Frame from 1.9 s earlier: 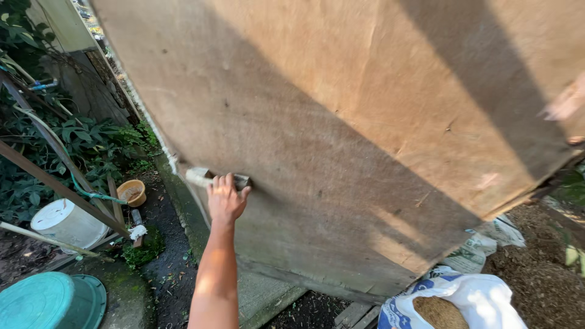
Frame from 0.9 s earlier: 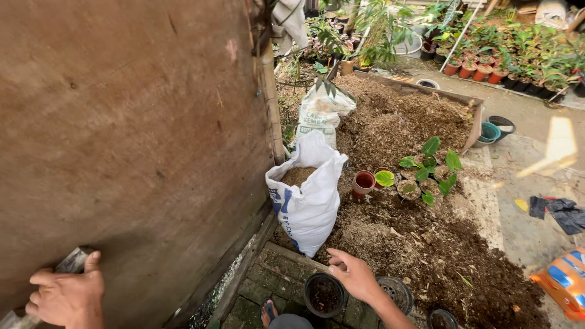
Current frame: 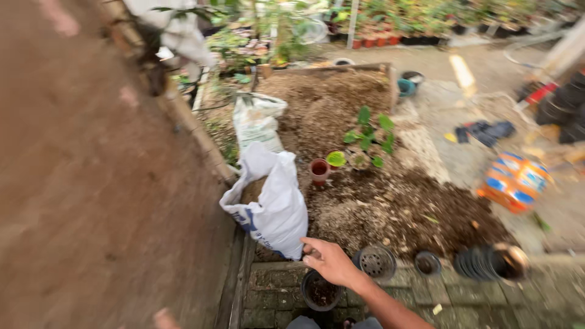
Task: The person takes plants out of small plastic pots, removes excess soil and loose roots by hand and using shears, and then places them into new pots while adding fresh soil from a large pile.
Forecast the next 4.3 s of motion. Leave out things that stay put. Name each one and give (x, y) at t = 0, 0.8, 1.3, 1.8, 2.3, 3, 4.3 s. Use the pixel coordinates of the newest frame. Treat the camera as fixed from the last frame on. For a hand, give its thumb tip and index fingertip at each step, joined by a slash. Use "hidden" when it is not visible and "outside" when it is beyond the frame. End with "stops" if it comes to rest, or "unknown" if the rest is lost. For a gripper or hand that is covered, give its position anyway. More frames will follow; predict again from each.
left hand: (194, 285)/(169, 284) outside outside outside outside (518, 73)/(517, 73) (400, 127)/(397, 130)
right hand: (306, 260)/(302, 239) (539, 278)/(532, 273) outside outside outside (519, 61)/(508, 63) (392, 119)/(388, 122)

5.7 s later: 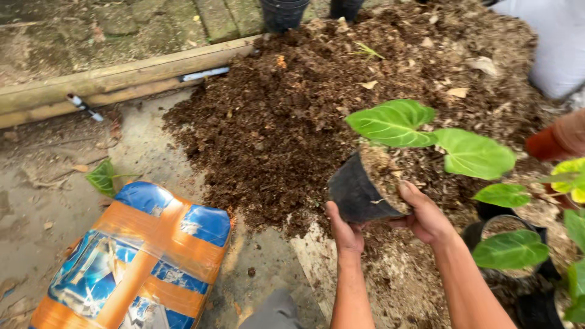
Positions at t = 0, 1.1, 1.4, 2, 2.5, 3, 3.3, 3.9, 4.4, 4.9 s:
black plastic pot: (366, 187) (283, 205) (299, 215) (321, 212) (271, 221) (298, 231) (295, 233) (299, 217) (293, 194) (281, 186)
plant with two broad heart-shaped leaves: (420, 144) (318, 161) (351, 171) (383, 184) (378, 181) (382, 217) (390, 220) stops
left hand: (329, 203)/(344, 188) (264, 236)/(257, 203) (300, 237)/(270, 209) (329, 242)/(273, 210) (288, 237)/(226, 224) (288, 236)/(278, 230) (263, 239)/(252, 235) (269, 230)/(263, 223) (235, 251)/(233, 245) (231, 247)/(235, 237)
right hand: (404, 186)/(395, 181) (320, 207)/(320, 183) (325, 203)/(321, 191) (346, 193)/(341, 186) (349, 190)/(358, 183) (360, 204)/(380, 204) (328, 229)/(327, 221) (318, 218)/(321, 202) (328, 202)/(317, 195) (319, 188)/(303, 186)

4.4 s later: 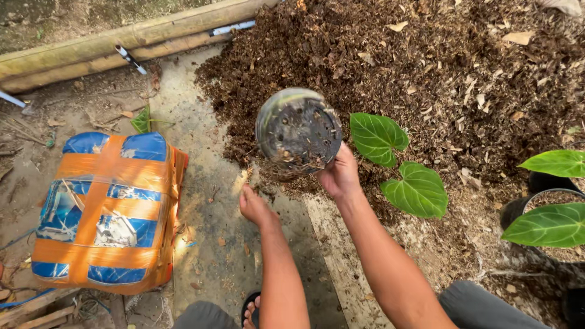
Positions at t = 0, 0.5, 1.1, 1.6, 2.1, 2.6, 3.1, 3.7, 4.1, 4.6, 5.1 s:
black plastic pot: (298, 131) (288, 123) (277, 141) (252, 200) stops
plant with two broad heart-shaped leaves: (396, 165) (396, 165) (396, 165) (396, 165) (372, 140) (353, 140) (344, 126) (342, 125) (324, 145) (319, 133) (314, 133)
left hand: (246, 188)/(246, 185) (240, 181)/(247, 175) (225, 172)/(226, 170) (313, 165)/(308, 155) (357, 151)/(345, 138) (325, 157)/(325, 150) (320, 159)/(315, 156) (332, 163)/(317, 147) (334, 154)/(331, 155) (329, 142)/(327, 137) (320, 142)/(311, 129)
right hand: (333, 141)/(323, 135) (327, 129)/(310, 125) (298, 158)/(297, 152) (342, 182)/(353, 174) (375, 160)/(385, 136) (357, 150)/(373, 127) (359, 154)/(362, 139) (356, 157)/(371, 131) (356, 170)/(357, 139) (361, 155)/(362, 140) (373, 151)/(375, 138)

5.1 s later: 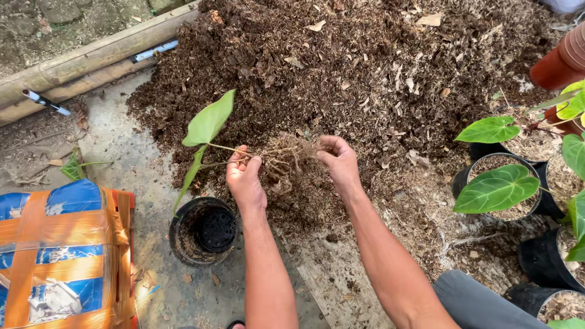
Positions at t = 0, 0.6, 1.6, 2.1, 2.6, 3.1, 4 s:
plant with two broad heart-shaped leaves: (242, 154) (237, 142) (241, 146) (230, 144) (227, 138) (226, 150) (217, 140)
left hand: (261, 157)/(250, 146) (260, 150)/(249, 143) (249, 147)/(244, 148) (246, 145)/(238, 148) (254, 141)/(230, 128) (265, 144)/(248, 133) (248, 143)/(225, 137)
right hand: (316, 155)/(316, 142) (311, 175)/(299, 164) (290, 167)/(288, 161) (289, 176)/(289, 167) (295, 175)/(295, 184) (286, 162)/(283, 153) (309, 185)/(309, 180)

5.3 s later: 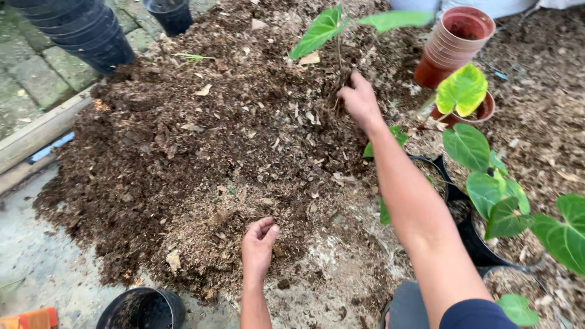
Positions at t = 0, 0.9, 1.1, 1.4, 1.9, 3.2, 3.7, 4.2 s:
plant with two broad heart-shaped leaves: (340, 50) (302, 49) stops
black plastic pot: (425, 181) (425, 181) (413, 186) (355, 197) (181, 242) (144, 246) (133, 247) (186, 230)
plant with dark veined leaves: (448, 164) (448, 164) (425, 191) (388, 201) (200, 167) (206, 151) (260, 128) (330, 86)
left hand: (277, 228)/(273, 220) (273, 223)/(273, 221) (285, 222)/(282, 216) (268, 219)/(271, 213) (129, 275)/(152, 241) (147, 256)/(70, 265) (140, 261)/(60, 277) (179, 245)/(123, 244)
right hand: (340, 91)/(339, 75) (376, 198)/(367, 196) (399, 202)/(395, 201) (347, 223)/(351, 216) (210, 247)/(214, 216) (225, 192)/(231, 175) (249, 171)/(249, 165) (313, 118)/(312, 111)

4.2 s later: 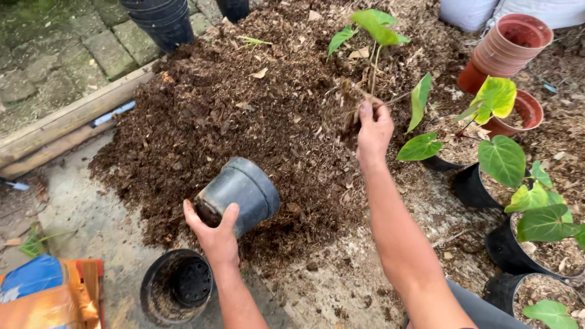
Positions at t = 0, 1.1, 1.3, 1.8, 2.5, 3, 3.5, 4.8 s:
black plastic pot: (238, 196) (255, 173) (307, 156) (260, 188) (174, 290) stops
plant with dark veined leaves: (379, 78) (386, 45) stops
black plastic pot: (451, 146) (451, 146) (451, 146) (451, 146) (451, 146) (451, 146) (451, 146) (292, 196)
plant with a yellow-green leaf: (468, 128) (468, 128) (468, 128) (468, 128) (468, 128) (468, 128) (468, 128) (302, 163)
left hand: (236, 206)/(185, 199) (240, 206)/(230, 192) (204, 209)/(213, 188) (224, 215)/(215, 215) (241, 225)/(194, 242) (226, 177)/(212, 172) (257, 172)/(242, 152) (263, 217)/(279, 197)
right hand: (366, 104)/(364, 98) (277, 157)/(279, 147) (312, 154)/(304, 156) (282, 163)/(277, 166) (292, 222)/(314, 206) (248, 173)/(258, 139) (302, 185)/(294, 161) (320, 200)/(317, 184)

